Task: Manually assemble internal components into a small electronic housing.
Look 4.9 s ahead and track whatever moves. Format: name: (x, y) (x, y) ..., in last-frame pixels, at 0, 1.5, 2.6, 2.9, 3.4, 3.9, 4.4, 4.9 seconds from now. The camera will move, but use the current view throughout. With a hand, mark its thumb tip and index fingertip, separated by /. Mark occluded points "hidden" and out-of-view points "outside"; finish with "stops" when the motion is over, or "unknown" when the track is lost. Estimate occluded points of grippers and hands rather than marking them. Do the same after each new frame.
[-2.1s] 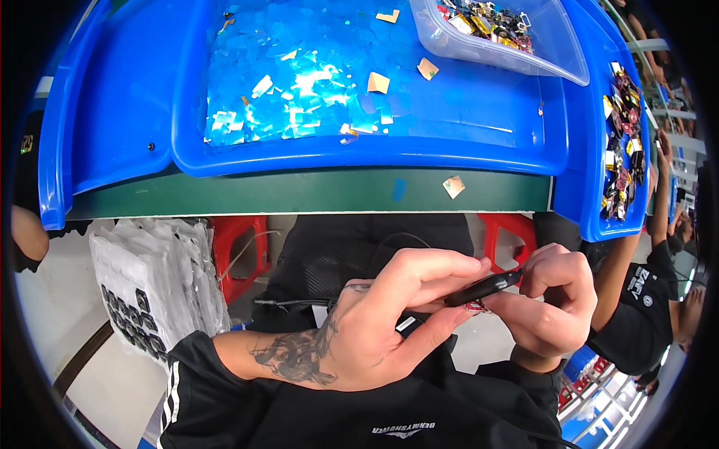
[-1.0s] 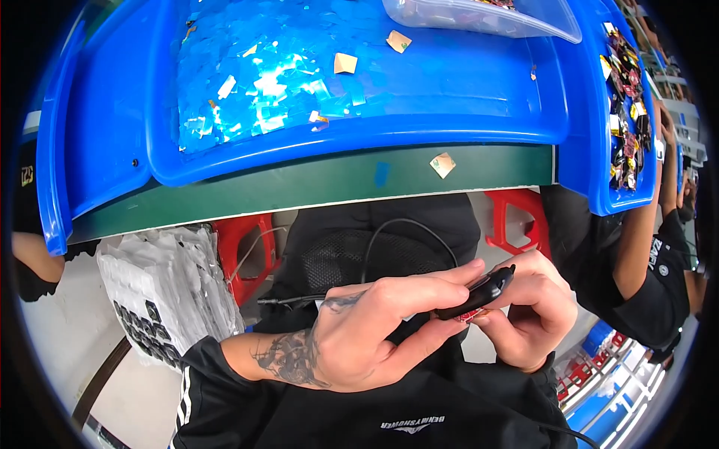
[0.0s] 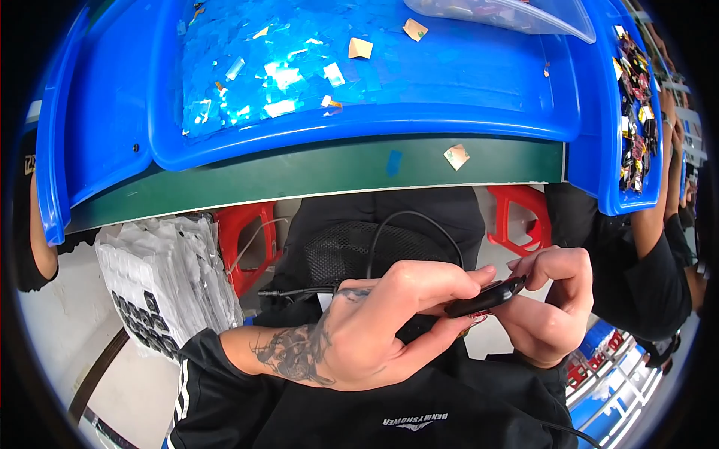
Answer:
black watch housing with attached red circuit board and yellow battery: (488, 297) (480, 286) (474, 288) (464, 259) (460, 259) (471, 280) (484, 282) (476, 278)
left hand: (452, 316)/(457, 277) (443, 302)/(436, 272) (431, 298)/(406, 283) (434, 285)/(404, 253) (431, 280)/(402, 240) (432, 292)/(415, 275) (445, 308)/(467, 298) (438, 313)/(453, 303)
right hand: (488, 304)/(498, 303) (472, 321)/(501, 301) (455, 297)/(514, 282) (454, 287)/(505, 246) (457, 281)/(507, 243) (464, 304)/(474, 288) (470, 302)/(493, 295) (476, 310)/(493, 298)

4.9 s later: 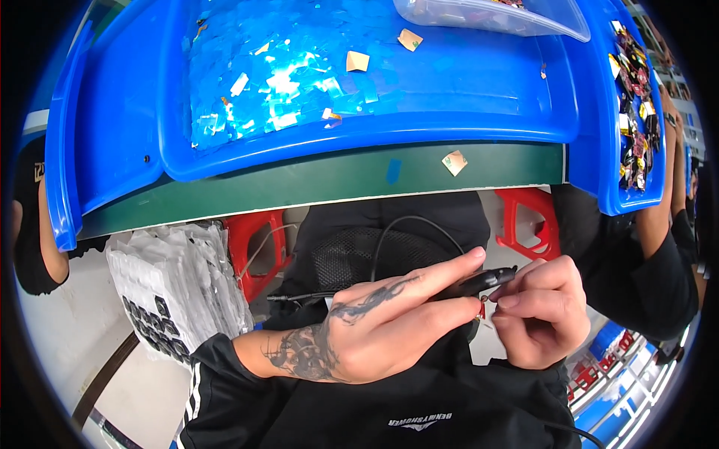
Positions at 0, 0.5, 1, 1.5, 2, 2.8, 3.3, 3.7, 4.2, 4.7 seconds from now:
black watch housing with attached red circuit board and yellow battery: (481, 282) (472, 285) (465, 281) (468, 284) (459, 286) (462, 300) (485, 333) (485, 340) (473, 312) (468, 327)
left hand: (443, 317)/(458, 307) (428, 315)/(449, 309) (431, 305)/(453, 296) (431, 305)/(450, 297) (434, 306)/(464, 281) (436, 340)/(467, 276) (430, 354)/(472, 340) (441, 362)/(466, 349) (436, 343)/(461, 326) (427, 350)/(456, 329)
right hand: (481, 314)/(497, 302) (483, 322)/(488, 309) (478, 318)/(484, 302) (470, 309)/(477, 296) (476, 309)/(481, 292) (467, 340)/(467, 321) (472, 352)/(484, 356) (467, 356)/(474, 355) (464, 345)/(471, 337) (461, 359)/(468, 349)

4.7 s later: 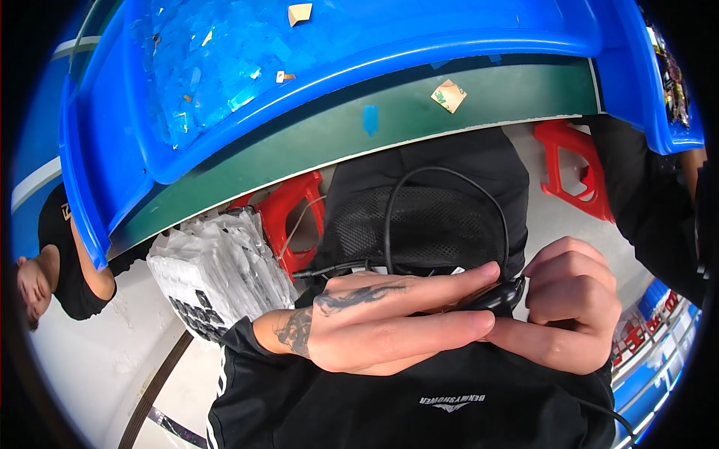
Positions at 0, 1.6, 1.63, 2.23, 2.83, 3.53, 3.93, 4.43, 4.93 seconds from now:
black watch housing with attached red circuit board and yellow battery: (494, 299) (472, 310) (472, 310) (483, 280) (479, 288) (466, 300) (468, 288) (461, 278) (466, 307)
left hand: (450, 324)/(472, 306) (436, 322)/(440, 322) (437, 320)/(442, 321) (454, 317)/(465, 292) (447, 326)/(461, 299) (444, 329)/(447, 318) (440, 329)/(445, 316) (449, 322)/(444, 302) (442, 341)/(441, 325)
right hand: (490, 335)/(492, 327) (482, 320)/(510, 324) (482, 321)/(508, 324) (478, 313)/(487, 297) (476, 307)/(489, 300) (469, 320)/(501, 311) (470, 306)/(480, 302) (472, 300)/(478, 289) (472, 317)/(488, 312)

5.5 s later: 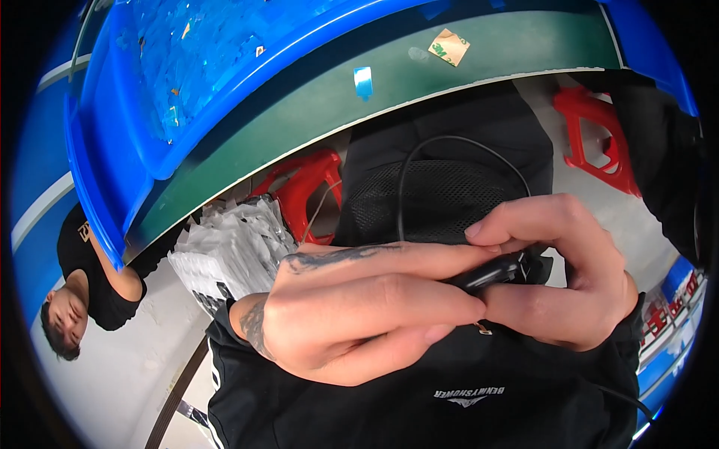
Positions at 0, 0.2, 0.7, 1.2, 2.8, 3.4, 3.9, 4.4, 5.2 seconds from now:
black watch housing with attached red circuit board and yellow battery: (492, 274) (480, 273) (472, 300) (469, 294) (466, 275) (470, 279) (470, 256) (472, 237) (486, 200)
left hand: (439, 319)/(460, 296) (434, 308)/(450, 287) (433, 326)/(435, 313) (426, 330)/(431, 316) (428, 312)/(429, 302) (429, 297)/(423, 277) (428, 280)/(414, 279) (435, 260)/(397, 264) (446, 238)/(400, 209)
right hand: (491, 301)/(492, 291) (483, 307)/(477, 294) (480, 307)/(493, 303) (474, 312)/(485, 303) (486, 300)/(482, 298) (489, 288)/(498, 230) (488, 297)/(486, 184) (474, 250)/(489, 166) (486, 242)/(507, 126)

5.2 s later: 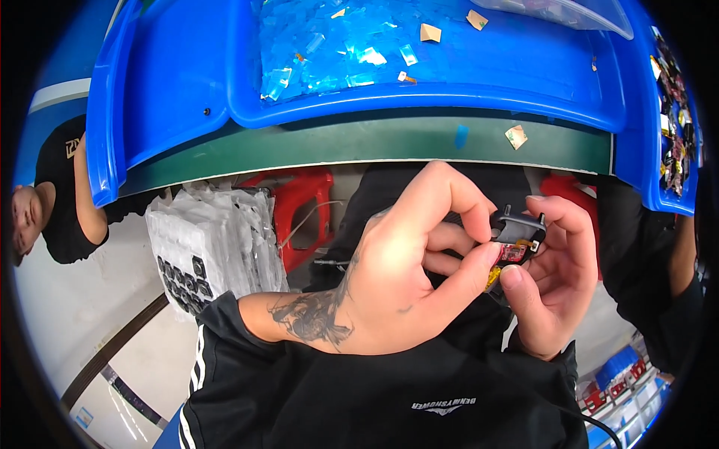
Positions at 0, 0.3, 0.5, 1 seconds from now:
left hand: (482, 257)/(470, 227) (483, 256)/(493, 229) (477, 254)/(506, 236) (470, 256)/(496, 246)
right hand: (504, 267)/(537, 196) (510, 258)/(543, 190) (509, 264)/(554, 191) (513, 275)/(549, 216)

